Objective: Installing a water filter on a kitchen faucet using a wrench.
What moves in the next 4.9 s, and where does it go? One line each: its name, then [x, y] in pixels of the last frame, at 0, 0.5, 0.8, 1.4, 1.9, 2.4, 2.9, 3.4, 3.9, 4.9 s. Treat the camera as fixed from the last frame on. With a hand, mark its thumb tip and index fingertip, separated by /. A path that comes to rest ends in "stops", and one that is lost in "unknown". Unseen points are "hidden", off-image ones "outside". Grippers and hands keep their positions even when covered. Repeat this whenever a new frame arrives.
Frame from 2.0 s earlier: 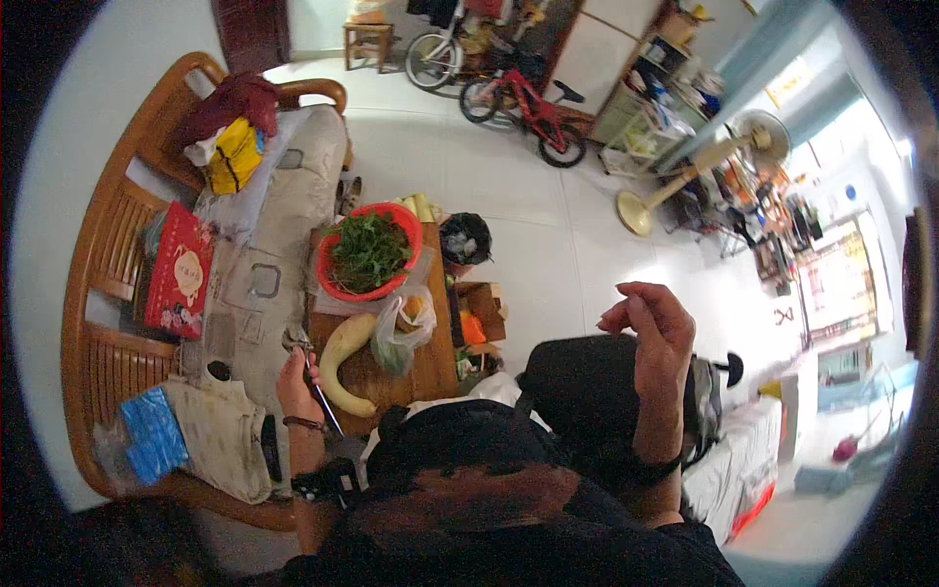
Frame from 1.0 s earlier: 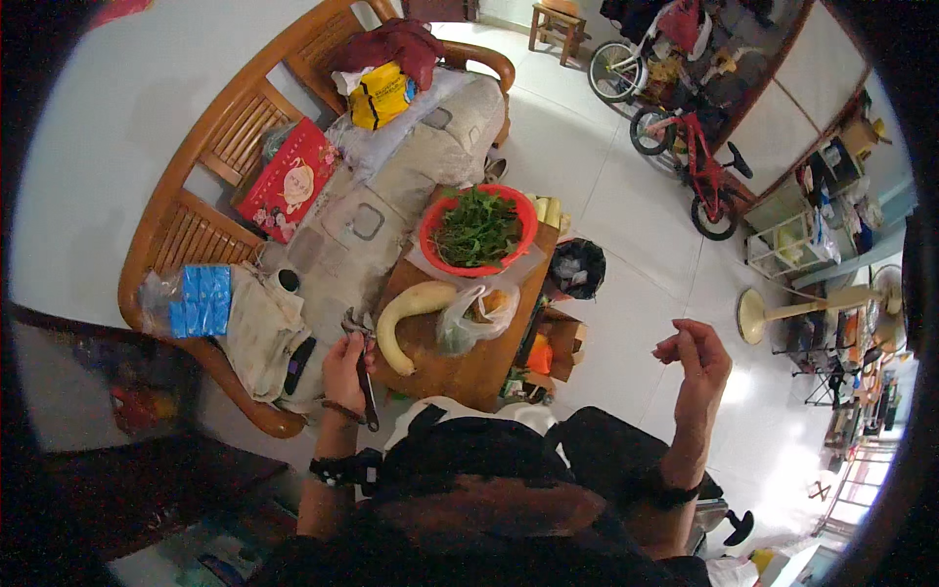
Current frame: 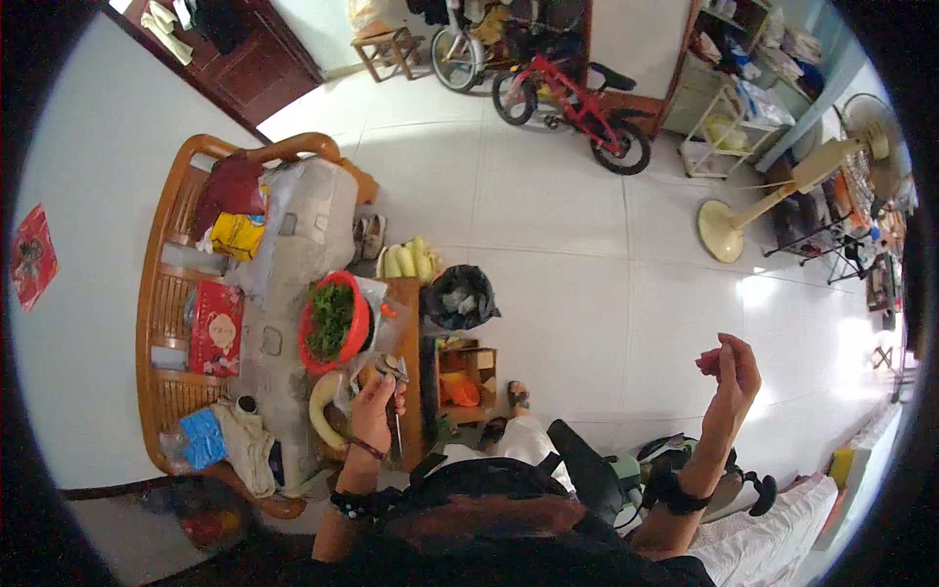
adjustable metal wrench: [393, 408] [459, 310] [471, 223] [361, 94] [304, 24] [251, 26] [219, 52] [182, 90] [148, 134] [106, 234]
left hand: [387, 377]/[394, 385] [457, 281]/[465, 289] [462, 193]/[466, 215] [353, 83]/[362, 86] [301, 17]/[308, 20] [244, 25]/[245, 27] [215, 52]/[216, 54] [176, 92]/[179, 94] [145, 134]/[146, 136] [102, 235]/[105, 237]
right hand: [731, 345]/[722, 337] [746, 265]/[735, 261] [674, 172]/[666, 173] [485, 9]/[485, 15] [344, 1]/[343, 5] [260, 24]/[259, 29] [225, 46]/[227, 48] [187, 85]/[189, 85] [153, 129]/[156, 130] [110, 230]/[112, 230]

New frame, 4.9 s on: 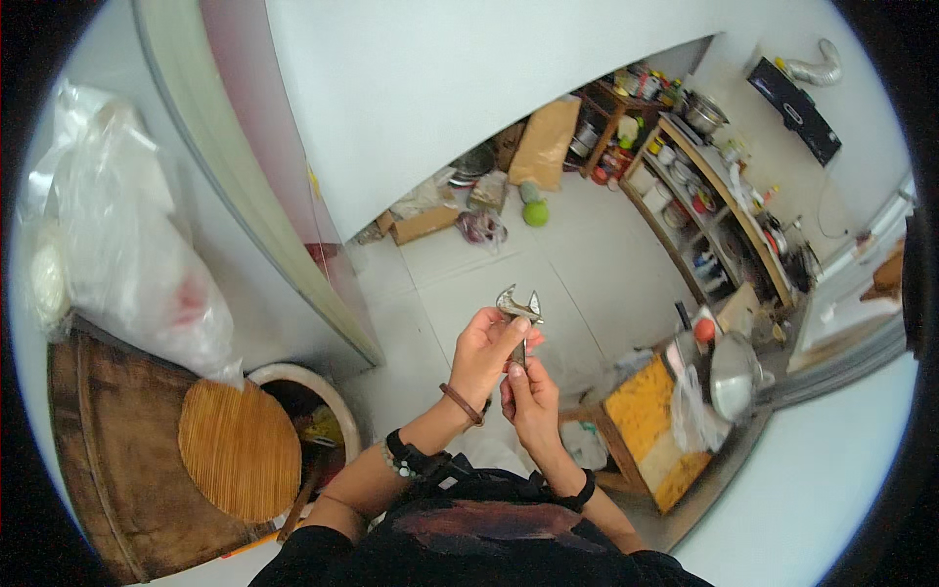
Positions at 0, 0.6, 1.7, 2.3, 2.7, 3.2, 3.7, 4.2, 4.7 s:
adjustable metal wrench: [518, 338] [583, 155] [721, 174] [765, 196] [783, 213] [793, 225] [803, 229] [799, 222] [793, 228]
left hand: [521, 321]/[522, 319] [589, 143]/[589, 152] [726, 169]/[725, 175] [771, 192]/[769, 196] [787, 211]/[785, 217] [795, 222]/[794, 227] stops
right hand: [515, 366]/[505, 374] [581, 175]/[572, 175] [714, 179]/[711, 179] [760, 196]/[759, 197] [781, 213]/[778, 213] [794, 223]/[792, 222] [804, 230]/[800, 230] [798, 220]/[796, 220] [796, 223]/[793, 224]

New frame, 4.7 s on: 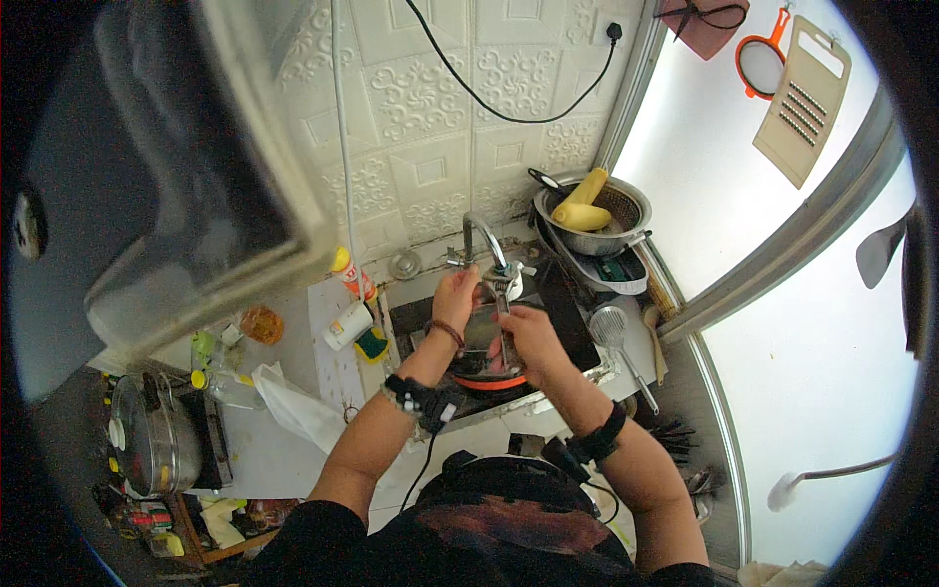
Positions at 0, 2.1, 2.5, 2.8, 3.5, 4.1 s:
adjustable metal wrench: [503, 316] [489, 312] [485, 300] [490, 308] stops
left hand: [480, 269]/[484, 275] [487, 275]/[500, 292] [489, 269]/[502, 287] [487, 277]/[500, 297] [486, 278]/[501, 302] [492, 276]/[503, 293]
right hand: [500, 315]/[494, 318] [487, 314]/[481, 312] [477, 306]/[472, 303] [492, 310]/[485, 304] [489, 317]/[486, 301] [490, 318]/[497, 295]

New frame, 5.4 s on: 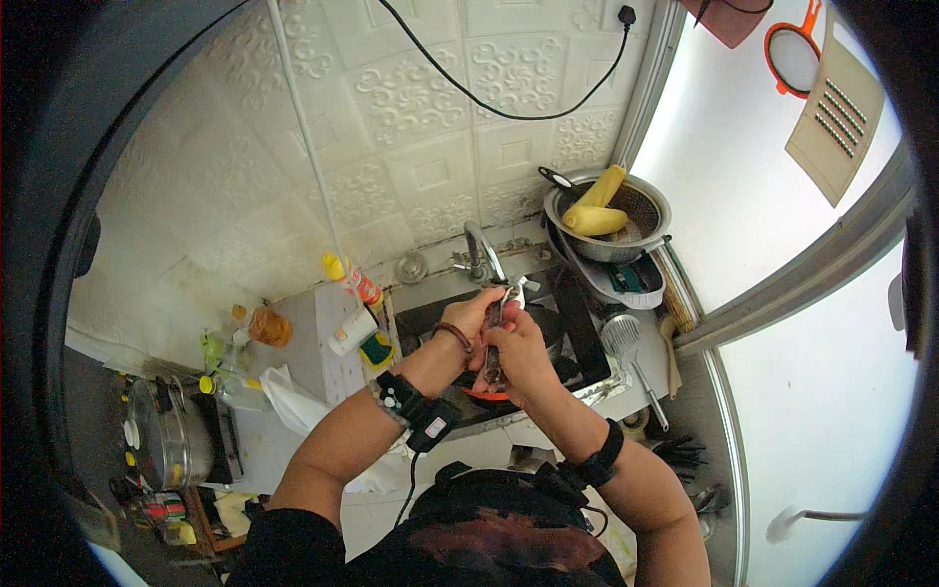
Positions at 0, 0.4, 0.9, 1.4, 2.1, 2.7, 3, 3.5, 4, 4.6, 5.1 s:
adjustable metal wrench: [494, 329] [516, 319] [544, 305] [548, 273] [541, 264] [538, 287] [523, 291] [523, 295] [518, 293] [527, 286] [538, 281]
left hand: [499, 287]/[509, 305] [464, 295]/[477, 302] [479, 231]/[501, 240] [474, 238]/[494, 247] [478, 251]/[495, 249] [508, 297]/[503, 267] [514, 293]/[509, 264] [532, 291]/[521, 262] [539, 287]/[528, 263] stops
right hand: [488, 330]/[489, 318] [514, 328]/[507, 315] [551, 317]/[537, 306] [576, 265]/[583, 265] [568, 265]/[571, 255] [563, 304]/[569, 293] [535, 314]/[545, 306] [535, 322]/[545, 318] [527, 318]/[536, 312] [536, 305]/[539, 290] [561, 297]/[545, 276]

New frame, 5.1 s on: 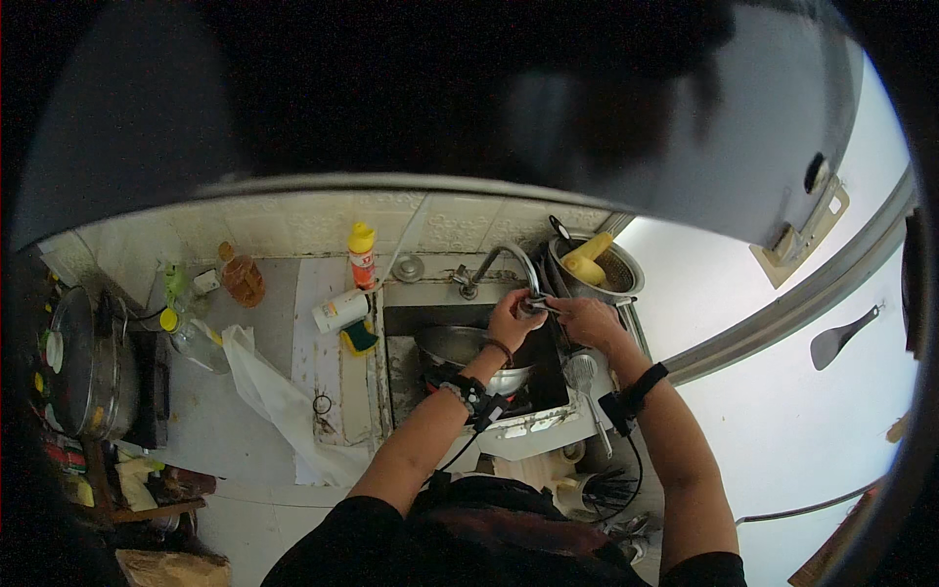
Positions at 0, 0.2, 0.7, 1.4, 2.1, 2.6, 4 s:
adjustable metal wrench: [547, 304] [548, 302] [544, 292] [573, 308] [582, 356] [578, 370] [556, 332]
left hand: [543, 312]/[530, 293] [538, 313]/[525, 291] [531, 314]/[510, 281] [543, 306]/[524, 279] [539, 297]/[524, 297] [528, 294]/[502, 288] [548, 303]/[557, 312]
right hand: [565, 320]/[553, 302] [565, 312]/[549, 294] [548, 297]/[536, 289] [581, 313]/[596, 329] [581, 354]/[582, 370] [575, 365]/[574, 376] [561, 329]/[558, 336]

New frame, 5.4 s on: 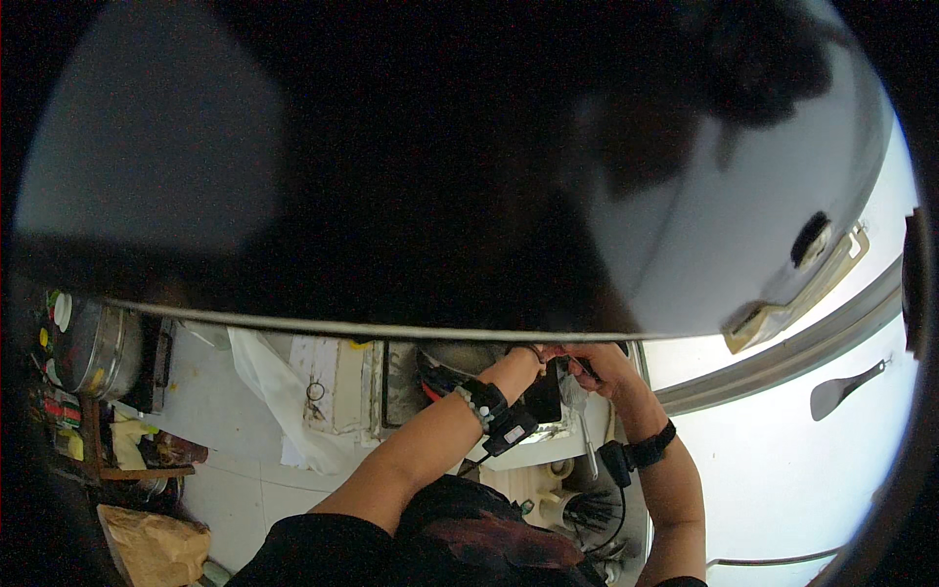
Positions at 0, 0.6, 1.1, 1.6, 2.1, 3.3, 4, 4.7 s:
adjustable metal wrench: [580, 364] [550, 331] [553, 330] [552, 332] [576, 338] hidden hidden hidden
left hand: [529, 297]/[539, 306] [524, 297]/[535, 313] [527, 294]/[533, 305] [527, 299]/[535, 310] [537, 309]/[550, 314] [528, 301]/[536, 308] [521, 301]/[522, 309] [519, 300]/[520, 312]
right hand: [560, 336]/[551, 347] [555, 323]/[549, 338] [557, 326]/[546, 335] [554, 330]/[545, 341] [571, 333]/[569, 333] [552, 339]/[556, 333] [538, 336]/[545, 329] [536, 332]/[542, 337]

